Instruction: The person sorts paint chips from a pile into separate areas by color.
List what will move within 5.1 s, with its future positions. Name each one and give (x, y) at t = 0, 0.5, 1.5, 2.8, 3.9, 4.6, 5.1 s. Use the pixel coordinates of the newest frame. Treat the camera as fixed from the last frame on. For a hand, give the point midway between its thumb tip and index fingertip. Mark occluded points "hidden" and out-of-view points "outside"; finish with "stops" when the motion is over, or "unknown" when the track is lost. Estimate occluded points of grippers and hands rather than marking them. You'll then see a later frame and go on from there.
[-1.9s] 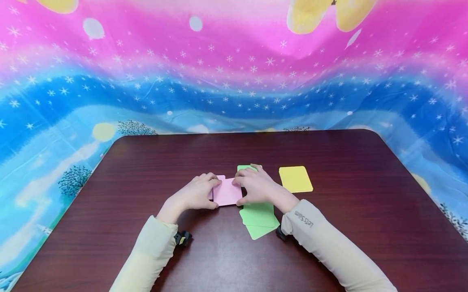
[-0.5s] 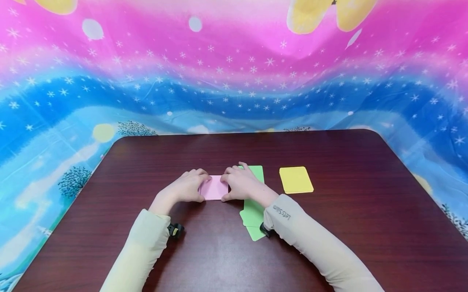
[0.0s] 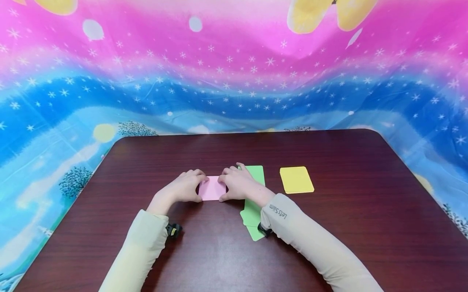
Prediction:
left hand: (208, 190) (208, 191) (222, 193) (250, 208) (253, 213) stops
right hand: (221, 192) (221, 192) (234, 191) (261, 206) (266, 215) stops

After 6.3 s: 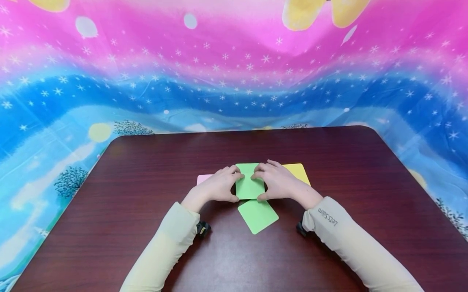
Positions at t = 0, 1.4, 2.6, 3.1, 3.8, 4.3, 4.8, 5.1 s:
green paint chip: (250, 187) (247, 174) stops
left hand: (243, 189) (241, 176) (243, 176) (244, 176) (243, 174) (243, 182) (242, 189) (242, 192)
right hand: (258, 190) (253, 177) (254, 177) (254, 176) (257, 177) (263, 183) (265, 194) (265, 198)

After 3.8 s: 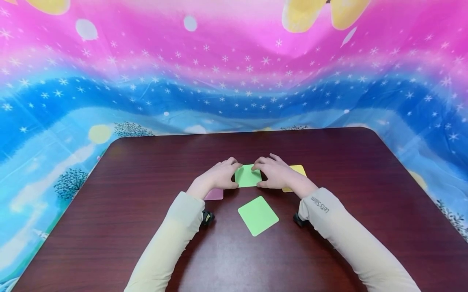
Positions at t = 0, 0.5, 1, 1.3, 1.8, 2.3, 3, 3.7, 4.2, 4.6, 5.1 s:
left hand: (243, 176) (243, 184) (242, 191) (242, 194) (244, 199) (247, 207) (249, 213) (249, 215) stops
right hand: (257, 178) (262, 185) (265, 195) (265, 200) (267, 209) (267, 212) (267, 213) (264, 213) stops

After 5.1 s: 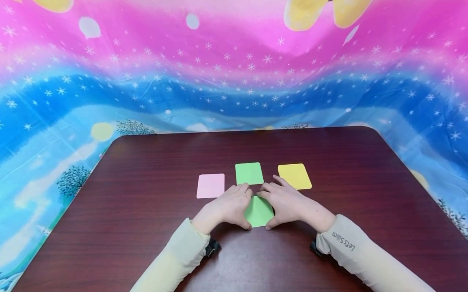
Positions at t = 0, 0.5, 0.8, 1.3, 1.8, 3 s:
green paint chip: (258, 211) (259, 210) (258, 208) (256, 198) (254, 185) (250, 173)
left hand: (253, 214) (253, 214) (252, 211) (250, 200) (249, 186) (247, 175)
right hand: (264, 212) (265, 211) (264, 209) (262, 199) (260, 185) (257, 174)

